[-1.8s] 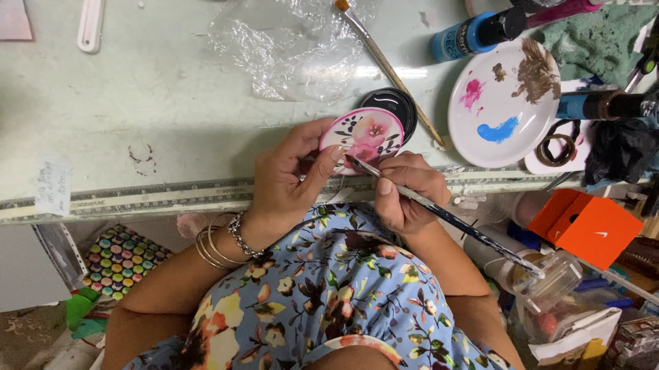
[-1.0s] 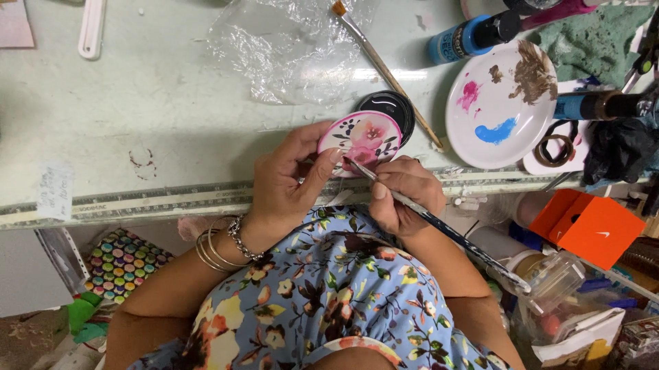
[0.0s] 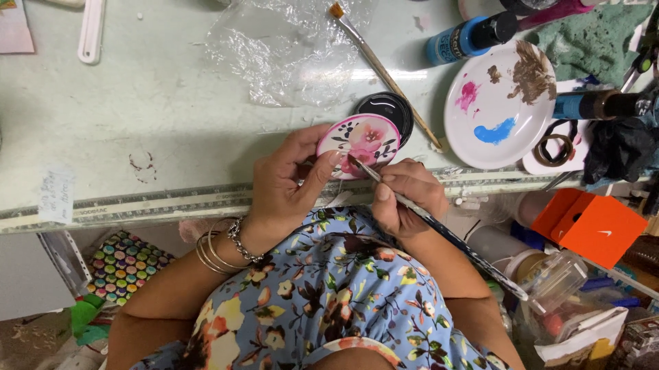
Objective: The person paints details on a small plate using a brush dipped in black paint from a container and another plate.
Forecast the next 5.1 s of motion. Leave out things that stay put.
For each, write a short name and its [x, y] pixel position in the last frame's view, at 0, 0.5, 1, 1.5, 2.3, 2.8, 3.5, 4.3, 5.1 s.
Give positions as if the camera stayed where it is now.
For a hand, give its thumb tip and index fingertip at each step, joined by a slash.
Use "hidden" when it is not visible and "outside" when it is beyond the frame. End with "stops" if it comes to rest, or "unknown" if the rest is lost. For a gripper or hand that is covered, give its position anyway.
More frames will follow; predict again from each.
small pink-rimmed floral plate: [358, 145] [359, 145] [359, 146] [360, 147] [359, 146] [359, 146] [359, 143] [359, 143] [327, 154]
dark paint-stained paintbrush: [437, 226] [434, 226] [436, 225] [434, 229] [434, 227] [438, 229] [415, 238] [417, 244] [471, 227]
left hand: [333, 155]/[333, 126] [332, 154]/[332, 126] [333, 155]/[334, 126] [334, 155]/[334, 127] [333, 156]/[334, 128] [333, 156]/[334, 126] [334, 154]/[333, 125] [335, 154]/[333, 125] [300, 149]/[296, 128]
right hand: [381, 185]/[379, 185] [381, 184]/[378, 182] [381, 187]/[380, 185] [379, 188]/[377, 190] [380, 187]/[376, 188] [380, 187]/[379, 190] [366, 198]/[370, 200] [366, 202]/[369, 202] [436, 200]/[432, 202]

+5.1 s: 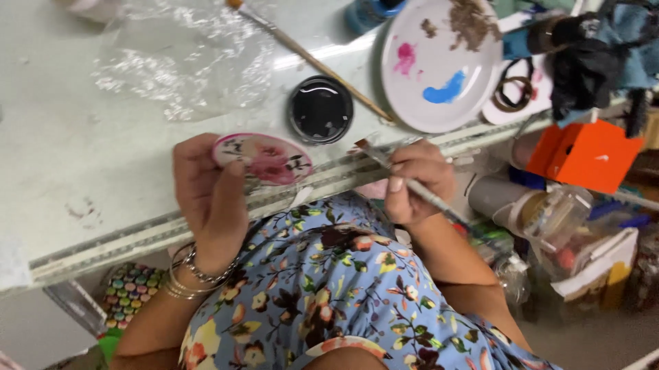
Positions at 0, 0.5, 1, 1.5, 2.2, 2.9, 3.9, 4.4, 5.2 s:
small pink-rimmed floral plate: [263, 158] [262, 138] [250, 128] [240, 129] [239, 129] [217, 92] [233, 93] [234, 94] [242, 89]
dark paint-stained paintbrush: [432, 199] [435, 166] [416, 191] [391, 146] [363, 134] [367, 154] [400, 173] [382, 185] [422, 192]
shallow round black container: [320, 110] [320, 110] [320, 110] [320, 110] [320, 118] [310, 136] [301, 138] [302, 139] [309, 139]
left hand: [231, 161]/[222, 139] [224, 154]/[214, 124] [214, 152]/[202, 120] [213, 154]/[195, 133] [214, 154]/[192, 135] [273, 159]/[191, 111] [273, 154]/[207, 110] [274, 154]/[210, 110] [279, 152]/[219, 106]
right hand: [391, 179]/[391, 181] [367, 145]/[369, 144] [381, 169]/[380, 161] [355, 149]/[366, 124] [312, 146]/[345, 112] [302, 178]/[349, 140] [353, 153]/[356, 155] [330, 157]/[333, 156] [387, 163]/[384, 158]

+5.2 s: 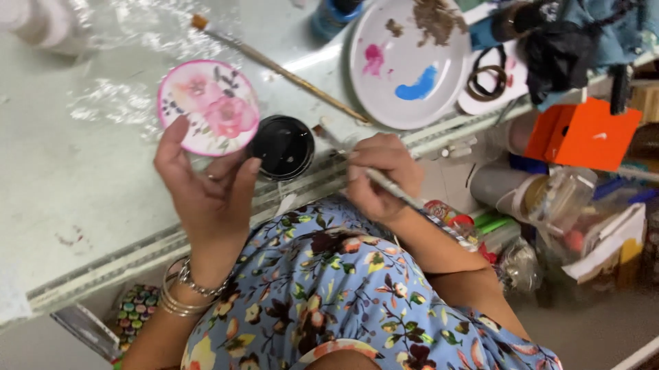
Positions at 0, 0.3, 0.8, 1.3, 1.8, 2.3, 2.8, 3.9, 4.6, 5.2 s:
small pink-rimmed floral plate: [208, 108] [204, 111] [224, 129] [230, 133] [238, 135] [236, 146] [231, 156] [238, 168] stops
dark paint-stained paintbrush: [395, 189] [471, 142] [454, 135] [455, 136] [465, 140] [398, 190] [386, 199] [369, 193] [366, 197] [364, 197]
left hand: [253, 165]/[186, 126] [240, 160]/[184, 129] [222, 162]/[174, 144] [227, 164]/[188, 135] [235, 168]/[197, 134] [220, 172]/[205, 144] [209, 173]/[197, 148] [225, 172]/[209, 140] stops
right hand: [358, 164]/[355, 160] [438, 102]/[433, 104] [422, 99]/[419, 100] [422, 101]/[419, 101] [431, 104]/[430, 101] [356, 172]/[362, 162] [337, 187]/[348, 182] [306, 183]/[309, 178] [305, 181]/[305, 178] [305, 177]/[305, 174]

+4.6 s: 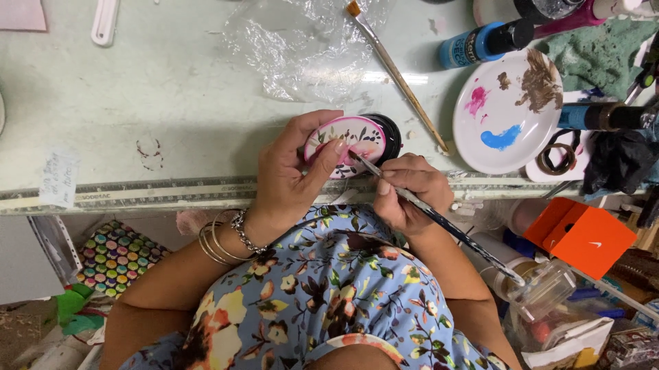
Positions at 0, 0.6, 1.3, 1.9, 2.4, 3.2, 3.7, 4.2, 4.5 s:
dark paint-stained paintbrush: [435, 216] [435, 215] [422, 226] [422, 229] [421, 228] [412, 234] [414, 234] [438, 245] [452, 236]
left hand: [335, 144]/[334, 111] [336, 145]/[333, 112] [336, 144]/[332, 111] [334, 142]/[330, 111] [334, 143]/[330, 112] [335, 143]/[331, 113] [335, 143]/[331, 111] [333, 142]/[324, 114] [328, 140]/[315, 111]
right hand: [382, 181]/[381, 178] [387, 178]/[385, 175] [380, 190]/[389, 189] [376, 190]/[379, 194] [377, 190]/[377, 192] [369, 200]/[372, 201] [370, 200]/[372, 200] [400, 214]/[404, 212] [411, 206]/[419, 203]

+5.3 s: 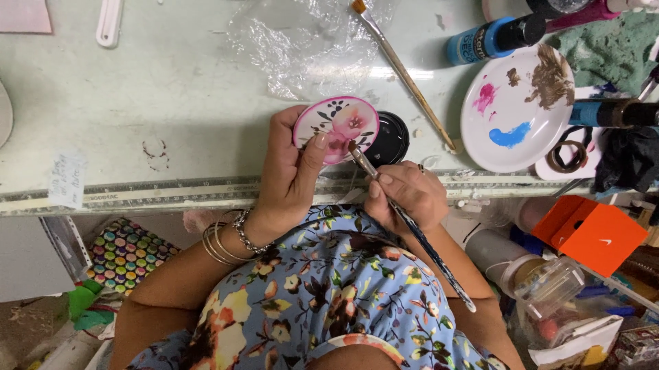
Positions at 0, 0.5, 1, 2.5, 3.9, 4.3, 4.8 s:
dark paint-stained paintbrush: [411, 224] [406, 219] [408, 220] [414, 220] [425, 219] [404, 206] [404, 207]
right hand: [371, 186]/[375, 186] [368, 180]/[369, 181] [370, 180]/[370, 181] [375, 177]/[382, 178] [388, 177]/[387, 176] [363, 167]/[376, 164] [365, 167]/[375, 163]

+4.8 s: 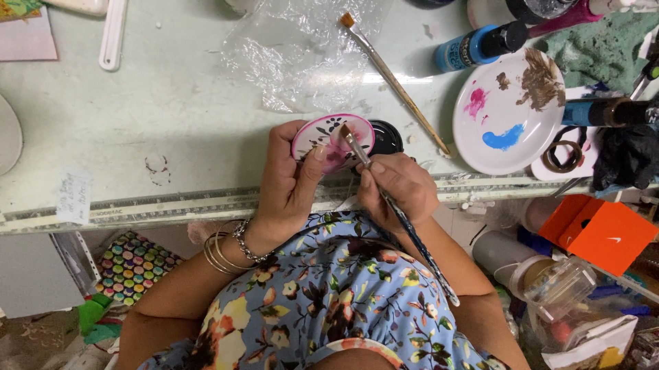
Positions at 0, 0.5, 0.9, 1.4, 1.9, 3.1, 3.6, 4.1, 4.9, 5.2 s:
small pink-rimmed floral plate: [333, 143] [333, 142] [333, 143] [333, 142] [332, 142] [326, 138] [329, 152] [333, 142] [348, 146] [348, 145]
dark paint-stained paintbrush: [398, 212] [411, 212] [408, 212] [409, 216] [420, 230] [426, 212] [492, 235] [546, 193] [537, 192] [536, 192]
left hand: [311, 147]/[314, 126] [311, 146]/[315, 125] [312, 146]/[315, 126] [313, 145]/[315, 124] [313, 145]/[315, 125] [306, 147]/[307, 121] [305, 152]/[311, 136] [329, 156]/[308, 126] [330, 157]/[325, 144] [332, 157]/[325, 147]
right hand: [359, 174]/[369, 170] [376, 169]/[383, 168] [374, 165]/[383, 166] [375, 168]/[387, 171] [381, 179]/[387, 183] [396, 182]/[404, 176] [470, 210]/[470, 209] [524, 148]/[521, 147] [519, 149]/[514, 147] [517, 149]/[512, 148]

